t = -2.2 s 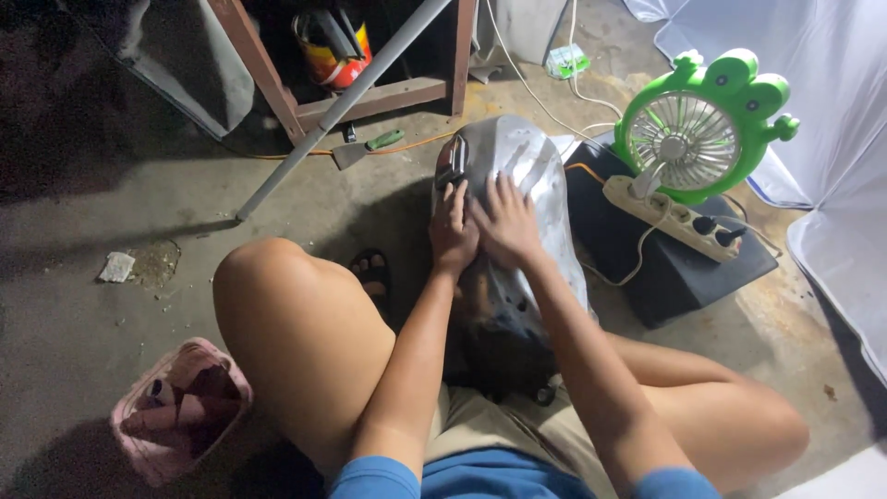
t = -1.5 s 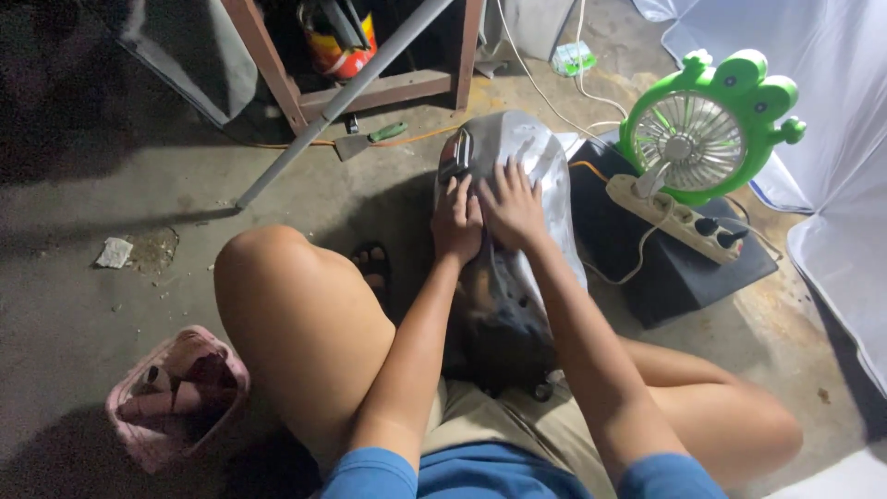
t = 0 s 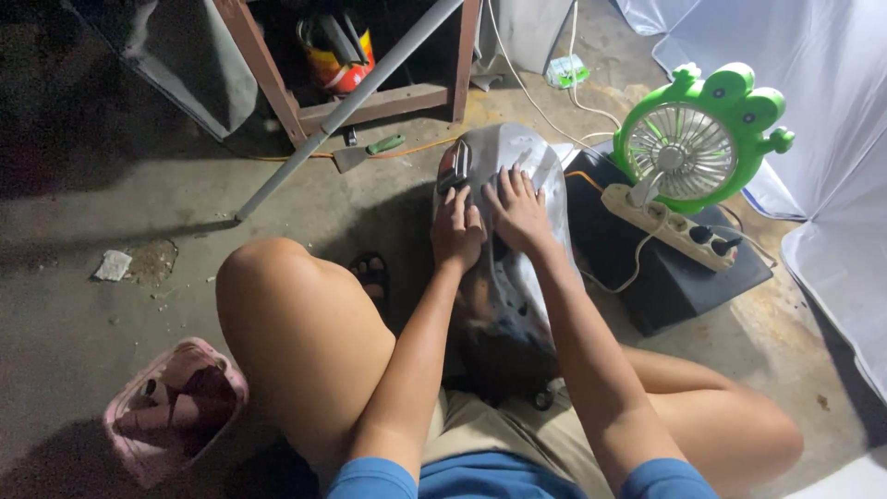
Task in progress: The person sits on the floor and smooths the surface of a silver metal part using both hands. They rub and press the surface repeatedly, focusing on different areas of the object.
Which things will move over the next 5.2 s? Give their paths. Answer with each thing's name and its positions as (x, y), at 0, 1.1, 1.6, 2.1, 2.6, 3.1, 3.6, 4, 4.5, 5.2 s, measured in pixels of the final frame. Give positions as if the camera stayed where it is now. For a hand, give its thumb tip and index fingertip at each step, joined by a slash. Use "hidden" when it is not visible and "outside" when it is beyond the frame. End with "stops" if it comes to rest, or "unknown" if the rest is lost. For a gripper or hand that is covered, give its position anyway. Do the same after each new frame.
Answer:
dark sandpaper piece: (507, 211) (506, 232) (505, 231) (506, 216) (502, 207) (501, 205) (503, 216) (504, 206) (501, 226) (505, 212)
right hand: (488, 213)/(482, 186) (473, 253)/(494, 212) (471, 250)/(491, 209) (482, 229)/(486, 199) (472, 211)/(489, 178) (468, 206)/(491, 178) (466, 218)/(493, 189) (470, 206)/(496, 180) (469, 237)/(488, 202) (484, 206)/(485, 179)

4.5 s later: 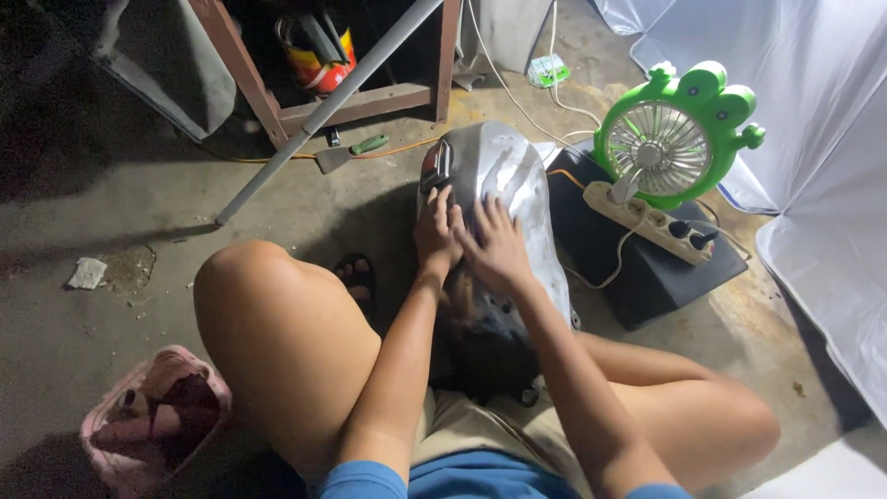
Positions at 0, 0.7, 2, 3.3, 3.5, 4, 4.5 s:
dark sandpaper piece: (488, 222) (492, 208) (495, 195) (503, 286) (494, 247) (497, 226) (497, 209)
right hand: (456, 234)/(475, 198) (470, 202)/(471, 176) (466, 200)/(490, 167) (479, 323)/(484, 281) (460, 277)/(485, 224) (468, 240)/(490, 202) (470, 211)/(492, 179)

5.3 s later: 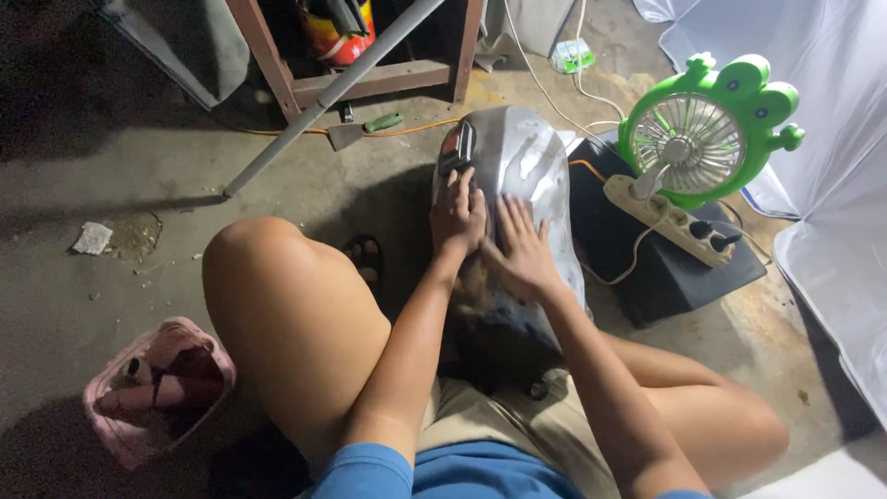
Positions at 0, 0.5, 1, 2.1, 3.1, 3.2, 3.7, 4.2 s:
dark sandpaper piece: (510, 222) (512, 202) (513, 180) (508, 209) (509, 205) (513, 179) (517, 178) (513, 195)
right hand: (480, 245)/(498, 197) (484, 210)/(502, 174) (485, 181)/(508, 151) (461, 242)/(496, 188) (473, 218)/(502, 180) (477, 181)/(510, 154) (485, 176)/(517, 151) (473, 203)/(505, 166)

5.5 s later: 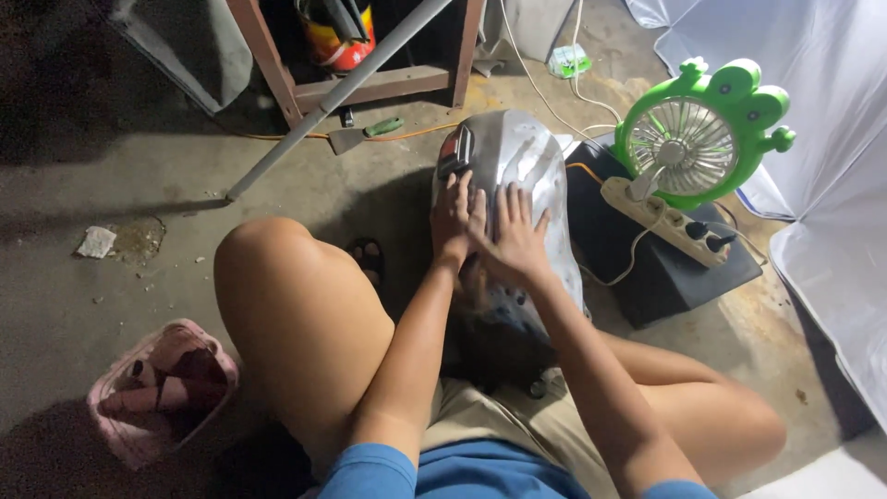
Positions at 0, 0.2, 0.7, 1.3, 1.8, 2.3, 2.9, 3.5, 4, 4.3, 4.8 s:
dark sandpaper piece: (509, 211) (511, 197) (517, 184) (516, 218) (515, 219) (512, 206) (514, 179) (516, 217) (513, 210) (509, 213) (511, 219)
right hand: (472, 230)/(499, 188) (480, 197)/(509, 171) (483, 183)/(513, 156) (474, 235)/(507, 193) (474, 235)/(505, 197) (478, 214)/(505, 179) (482, 178)/(513, 154) (475, 235)/(504, 195) (473, 221)/(501, 185) (466, 231)/(495, 189) (469, 237)/(499, 196)

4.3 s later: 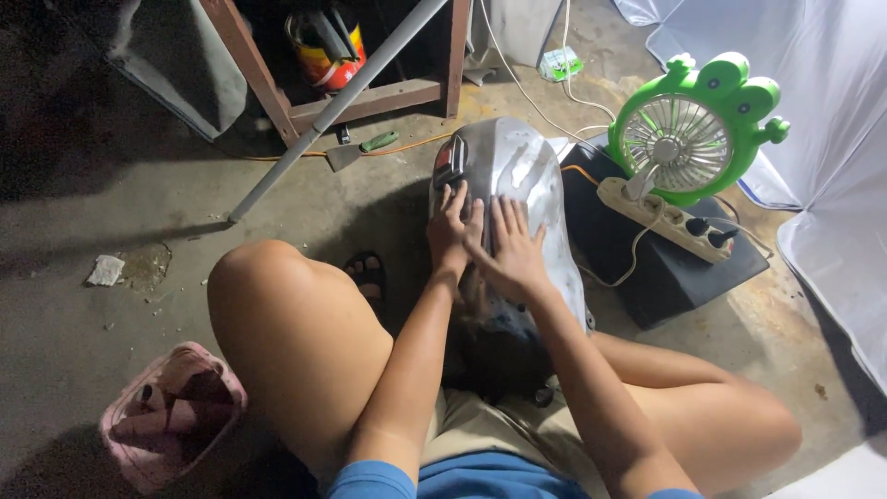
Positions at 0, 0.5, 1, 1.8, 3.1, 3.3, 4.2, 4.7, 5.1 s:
right hand: (464, 243)/(490, 199) (468, 248)/(495, 206) (474, 239)/(497, 200) (467, 240)/(498, 202) (474, 227)/(502, 196) (470, 233)/(497, 199) (472, 251)/(492, 210) (475, 237)/(499, 197) (476, 251)/(502, 210)

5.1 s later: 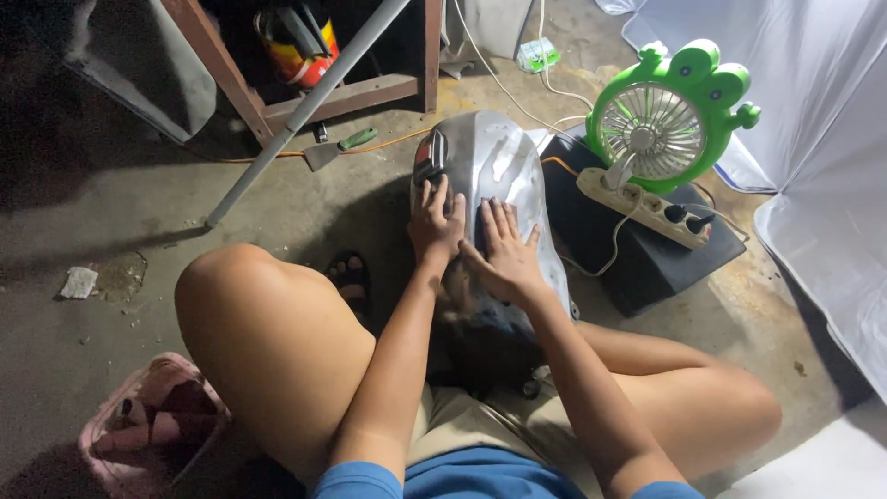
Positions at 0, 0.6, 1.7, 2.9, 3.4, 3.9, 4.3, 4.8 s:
dark sandpaper piece: (496, 223) (502, 204) (494, 256) (493, 248) (491, 239) (494, 228) (491, 219) (494, 212)
right hand: (459, 245)/(484, 203) (470, 212)/(493, 180) (453, 290)/(478, 239) (443, 284)/(476, 231) (442, 280)/(475, 222) (446, 262)/(478, 210) (441, 248)/(474, 201) (459, 230)/(479, 188)

